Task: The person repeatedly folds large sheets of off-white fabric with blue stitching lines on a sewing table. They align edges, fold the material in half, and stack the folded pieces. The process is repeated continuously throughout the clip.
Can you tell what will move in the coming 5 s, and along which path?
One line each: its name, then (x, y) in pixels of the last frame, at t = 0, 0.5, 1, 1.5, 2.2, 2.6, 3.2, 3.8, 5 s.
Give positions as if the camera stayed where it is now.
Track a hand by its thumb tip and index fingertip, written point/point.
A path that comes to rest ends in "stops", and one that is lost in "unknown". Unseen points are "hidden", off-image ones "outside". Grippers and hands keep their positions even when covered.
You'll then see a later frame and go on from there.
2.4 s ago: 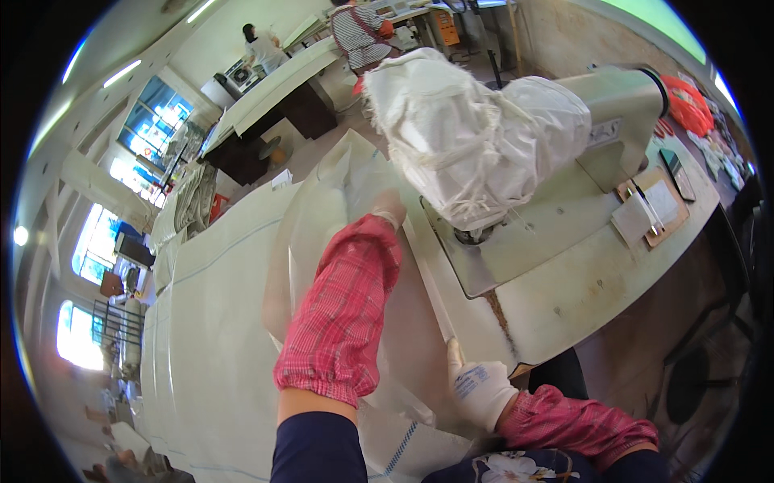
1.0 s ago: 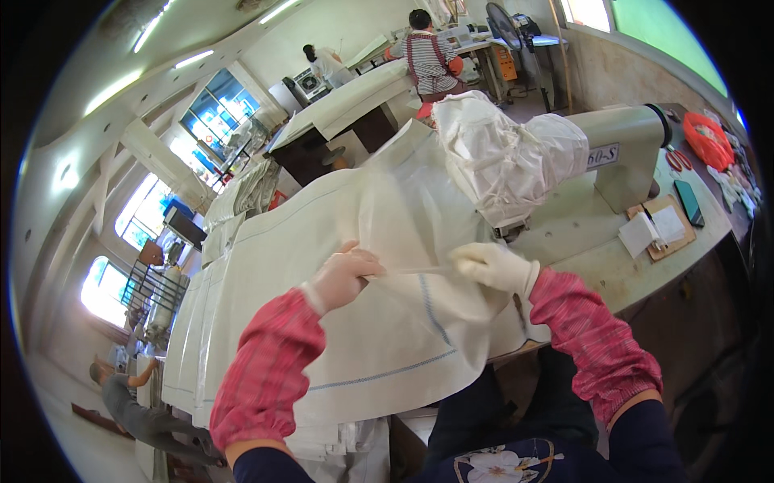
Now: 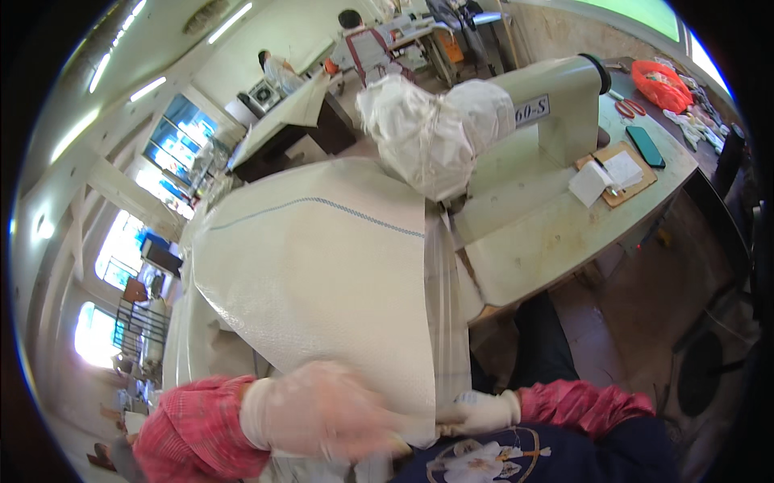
off-white woven sack with blue stripes: (339, 272) (342, 283) (340, 293) (349, 296) (340, 301) (348, 280) (338, 308) stops
left hand: (356, 409)/(375, 392) (445, 346)/(451, 308) (461, 355)/(466, 319) (476, 368)/(487, 343) (396, 441)/(386, 430) (472, 304)/(494, 262) (479, 313)/(473, 283) (466, 329)/(474, 299) (451, 351)/(460, 317)
right hand: (437, 433)/(433, 431) (506, 319)/(494, 333) (491, 336)/(489, 323) (497, 359)/(500, 325) (439, 263)/(437, 251) (485, 431)/(470, 425) (488, 326)/(486, 323) (513, 349)/(514, 307) (503, 370)/(495, 365)

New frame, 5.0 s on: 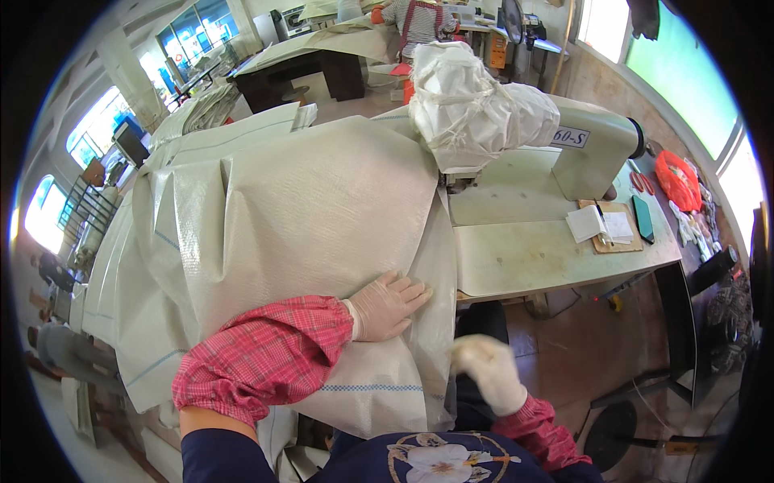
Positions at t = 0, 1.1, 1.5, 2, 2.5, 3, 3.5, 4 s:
off-white woven sack with blue stripes: (302, 242) (335, 157) (326, 213) (317, 237) (315, 244) (321, 204) (329, 192) (366, 213)
left hand: (403, 325)/(424, 294) (341, 210)/(334, 208) (484, 402)/(504, 369) (423, 321)/(437, 291) (426, 332)/(451, 310) (393, 248)/(402, 238) (368, 328)/(363, 318) (487, 370)/(480, 354)
right hand: (457, 360)/(446, 354) (438, 236)/(447, 215) (397, 361)/(396, 352) (460, 351)/(452, 348) (454, 341)/(465, 310) (455, 325)/(460, 285) (447, 242)/(447, 228) (441, 313)/(436, 294)

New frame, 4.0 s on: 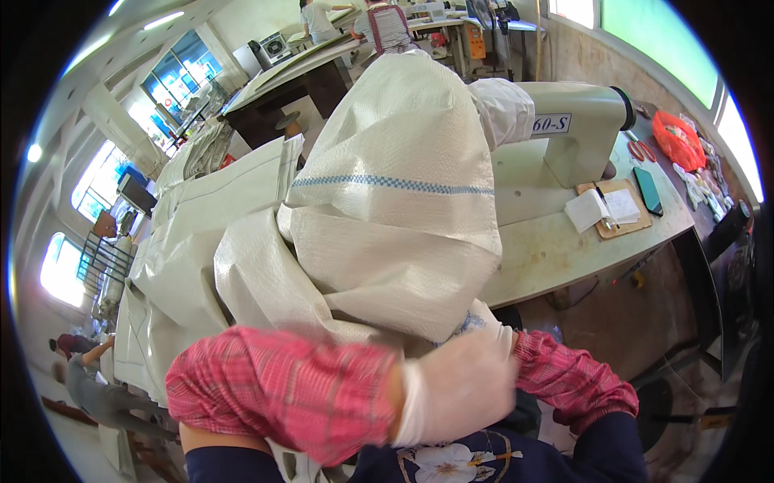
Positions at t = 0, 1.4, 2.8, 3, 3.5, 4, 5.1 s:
off-white woven sack with blue stripes: (351, 248) (316, 249) (316, 205) (301, 199) (84, 329) hidden hidden
off-white woven sack with blue stripes: (224, 193) (224, 193) (224, 193) (224, 193) (224, 193) (215, 261) (302, 222)
left hand: (486, 387)/(477, 372) (426, 292)/(429, 262) (338, 267)/(338, 252) (334, 249)/(336, 225) (164, 386)/(161, 387) (257, 283)/(253, 287) (376, 269)/(384, 260)
right hand: (442, 331)/(435, 313) (461, 352)/(445, 328) (439, 245)/(435, 230) (444, 239)/(441, 225) (486, 261)/(482, 244) (489, 268)/(482, 250) (387, 316)/(381, 279)

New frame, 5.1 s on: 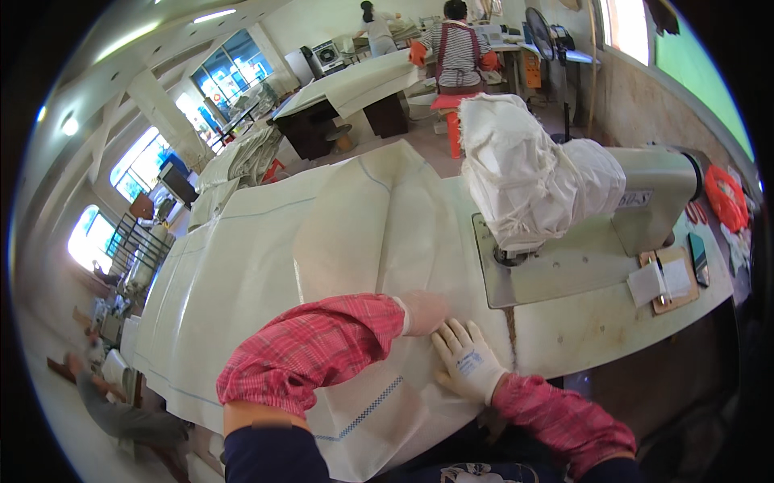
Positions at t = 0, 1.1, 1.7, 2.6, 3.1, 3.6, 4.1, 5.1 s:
off-white woven sack with blue stripes: (369, 278) (377, 251) (415, 303) (461, 328) (421, 258) (421, 309) (400, 286) (385, 344)
left hand: (435, 323)/(442, 313) (451, 218)/(440, 203) (457, 225)/(447, 225) (491, 239)/(492, 235) (430, 302)/(431, 295) (367, 347)/(368, 348) (402, 447)/(386, 436) (488, 408)/(504, 375)
right hand: (440, 373)/(439, 335) (462, 283)/(466, 288) (455, 372)/(466, 342) (504, 398)/(516, 359) (480, 301)/(489, 279) (483, 406)/(485, 391) (519, 206)/(503, 133) (509, 406)/(530, 383)

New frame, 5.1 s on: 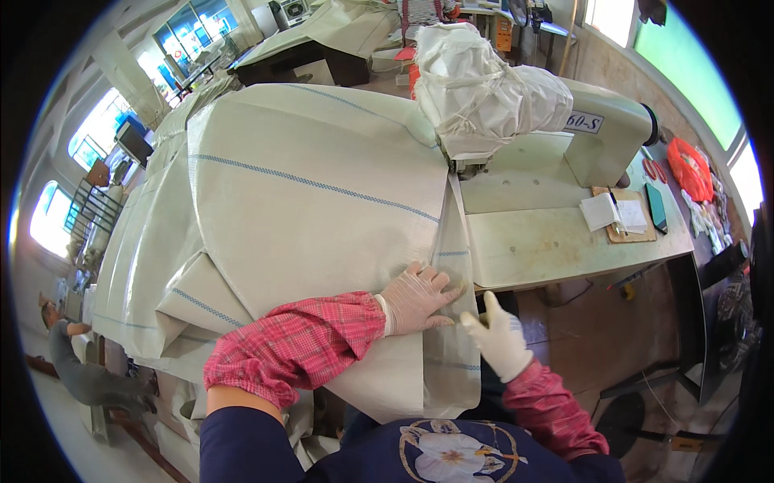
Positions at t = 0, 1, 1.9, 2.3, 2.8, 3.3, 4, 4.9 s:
off-white woven sack with blue stripes: (333, 235) (319, 165) (326, 198) (303, 216) (303, 231) (307, 238) (294, 204) (319, 232)
left hand: (442, 322)/(457, 287) (312, 210)/(304, 210) (430, 250)/(441, 215) (440, 268)/(446, 234) (450, 279)/(453, 248) (454, 318)/(469, 296) (361, 344)/(352, 339) (435, 315)/(456, 290)
right hand: (464, 317)/(484, 298) (435, 201)/(446, 197) (425, 318)/(430, 319) (425, 337)/(422, 338) (463, 308)/(478, 292) (474, 325)/(486, 284) (443, 206)/(444, 193) (466, 318)/(469, 304)

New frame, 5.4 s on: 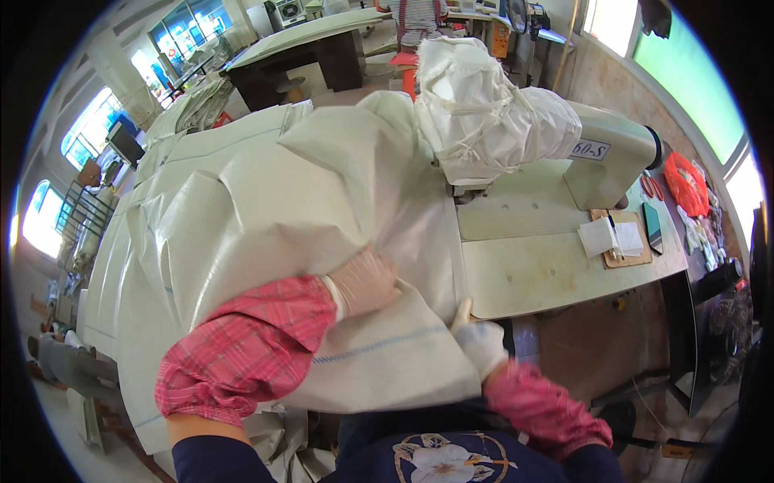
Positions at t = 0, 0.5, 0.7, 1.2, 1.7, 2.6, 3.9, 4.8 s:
off-white woven sack with blue stripes: (314, 235) (319, 248) (330, 222) (327, 263) (329, 255) (318, 178) (348, 211) (333, 219)
left hand: (391, 289)/(387, 269) (409, 478)/(396, 470) (486, 355)/(500, 326) (434, 333)/(447, 307) (412, 334)/(434, 309) (348, 202)/(358, 188) (468, 400)/(478, 381) (426, 297)/(435, 283)
right hand: (449, 337)/(476, 300) (387, 280)/(383, 252) (416, 396)/(397, 375) (469, 342)/(472, 337) (448, 340)/(441, 334) (453, 265)/(462, 232) (411, 329)/(405, 316) (449, 344)/(442, 320)

